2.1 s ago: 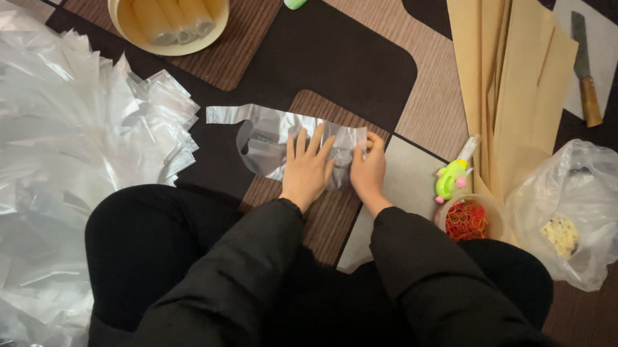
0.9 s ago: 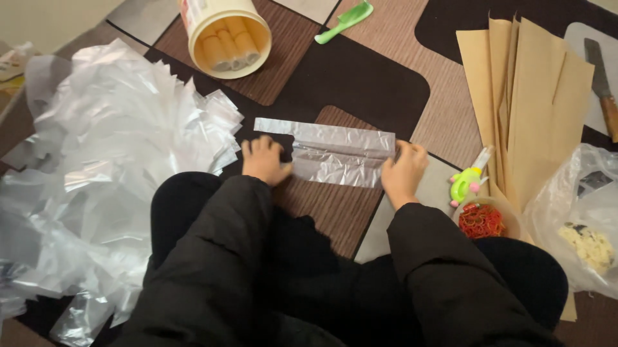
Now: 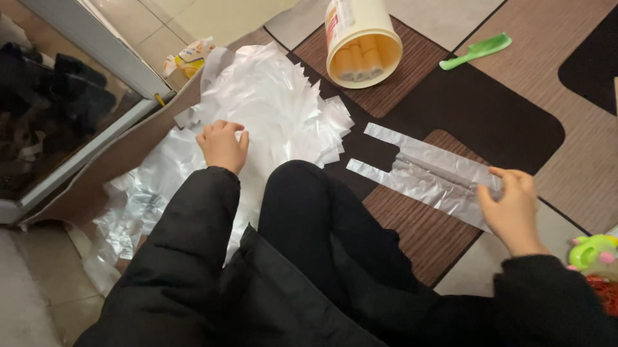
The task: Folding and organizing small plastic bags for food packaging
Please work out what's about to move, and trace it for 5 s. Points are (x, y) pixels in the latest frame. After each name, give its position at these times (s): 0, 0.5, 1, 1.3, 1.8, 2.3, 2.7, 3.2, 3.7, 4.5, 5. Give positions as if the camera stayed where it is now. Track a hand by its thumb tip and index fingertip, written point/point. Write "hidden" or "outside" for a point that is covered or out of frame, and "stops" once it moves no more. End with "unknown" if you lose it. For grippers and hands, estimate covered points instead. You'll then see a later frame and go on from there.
small clear plastic bag: hidden (233, 106) (466, 168) (461, 193) (455, 212) (446, 205) (435, 198) (442, 170) (433, 176) stops
left hand: (246, 133)/(242, 129) (216, 96)/(214, 99) (441, 172)/(434, 166) (424, 186)/(424, 186) (421, 173)/(398, 173) (422, 177)/(419, 155) (414, 170)/(399, 172) (415, 129)/(401, 123) (392, 174)/(392, 170) (405, 170)/(410, 166) (410, 187)/(415, 161)
right hand: (483, 187)/(492, 170) (514, 234)/(516, 217) (492, 216)/(528, 185) (477, 216)/(493, 196) (511, 194)/(489, 211) (483, 217)/(497, 209) (480, 215)/(500, 201) (506, 196)/(520, 200) (503, 205)/(508, 192) (491, 213)/(504, 187) (491, 218)/(505, 191)

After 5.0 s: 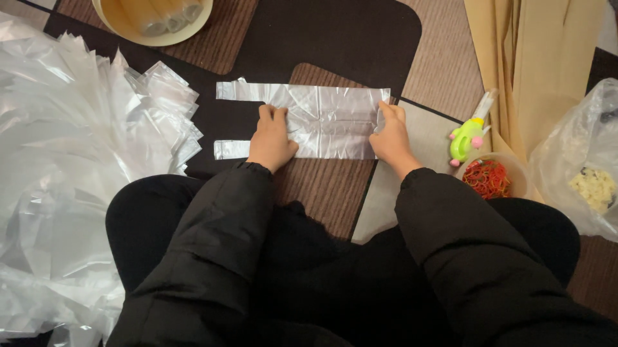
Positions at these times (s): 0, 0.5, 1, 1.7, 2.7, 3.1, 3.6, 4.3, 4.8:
left hand: (289, 144)/(283, 113) (260, 116)/(247, 100) (237, 96)/(233, 83) (231, 128)/(232, 125) (253, 148)/(250, 132) (256, 144)/(257, 127) (171, 136)/(169, 116) (49, 211)/(50, 213) (92, 150)/(133, 159)
right hand: (375, 141)/(379, 107) (370, 141)/(379, 111) (370, 137)/(382, 106) (368, 140)/(381, 110) (383, 135)/(396, 107) (383, 138)/(385, 121) (411, 112)/(418, 94) (427, 141)/(428, 123) (379, 163)/(368, 146)

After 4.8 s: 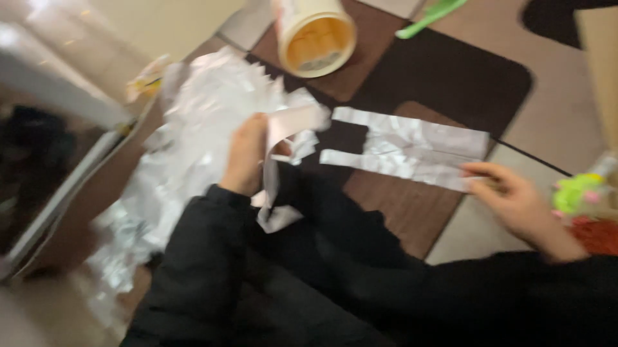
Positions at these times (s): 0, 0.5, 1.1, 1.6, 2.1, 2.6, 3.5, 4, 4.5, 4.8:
small clear plastic bag: (275, 149) (420, 183) (419, 178) (428, 177) (424, 148) (416, 135) (407, 157) (409, 157) (403, 153) (404, 153)
left hand: (269, 122)/(286, 135) (431, 172)/(431, 188) (403, 156)/(402, 170) (409, 182)/(401, 178) (384, 123)/(399, 135) (375, 130)/(366, 110) (358, 163)/(357, 139) (381, 144)/(393, 125) (380, 137)/(385, 128) (374, 133)/(381, 123)
right hand: (470, 185)/(461, 170) (472, 167)/(472, 154) (494, 146)/(494, 172) (489, 149)/(510, 166) (508, 136)/(516, 133) (488, 156)/(484, 145) (480, 177)/(483, 145) (477, 176)/(473, 149) (475, 177)/(481, 147) (477, 175)/(485, 143)

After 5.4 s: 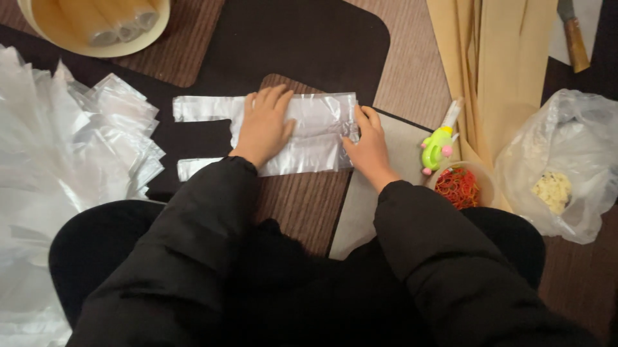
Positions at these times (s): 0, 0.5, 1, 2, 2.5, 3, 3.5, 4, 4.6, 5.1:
left hand: (292, 122)/(292, 92) (298, 123)/(302, 96) (302, 124)/(304, 102) (324, 141)/(329, 124) (237, 146)/(236, 125) (242, 180)/(231, 150) (238, 176)/(232, 152) (240, 156)/(235, 140) (202, 141)/(192, 120) outside
right hand: (346, 140)/(357, 107) (346, 148)/(364, 123) (342, 143)/(350, 118) (348, 146)/(355, 124) (348, 149)/(357, 125) (359, 137)/(371, 125) (354, 163)/(364, 147) (358, 154)/(364, 139) (369, 139)/(378, 124) unknown

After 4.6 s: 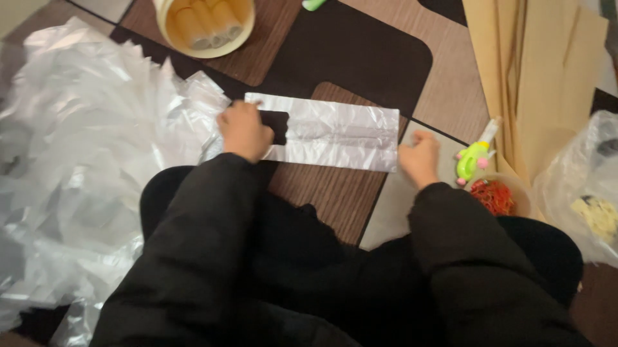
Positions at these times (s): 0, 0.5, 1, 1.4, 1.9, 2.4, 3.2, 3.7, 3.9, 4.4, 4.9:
small clear plastic bag: hidden hidden hidden (207, 130) (352, 154) (357, 154) (347, 138) (338, 127) (333, 123) (331, 128) (333, 133)
left hand: (260, 129)/(255, 110) (66, 205)/(55, 207) (72, 169)/(75, 170) (209, 119)/(205, 128) (346, 154)/(352, 145) (324, 160)/(316, 147) (298, 125)/(294, 128) (265, 101)/(258, 102) (260, 84)/(252, 83) (285, 141)/(275, 131) (272, 152)/(272, 147)

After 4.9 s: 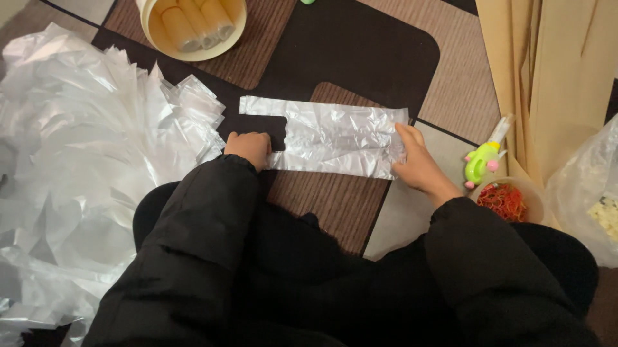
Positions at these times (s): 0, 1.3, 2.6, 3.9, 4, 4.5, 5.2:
small clear plastic bag: (328, 138) (324, 139) (321, 142) (340, 127) stops
small clear plastic bag: hidden hidden hidden hidden hidden (37, 238) (330, 165)
left hand: (266, 158)/(266, 154) (292, 142)/(285, 134) (312, 151)/(315, 133) (65, 216)/(63, 217) (72, 216)/(69, 216) (2, 224)/outside (300, 140)/(303, 131)
right hand: (395, 169)/(398, 128) (389, 161)/(398, 127) (376, 164)/(396, 128) unknown

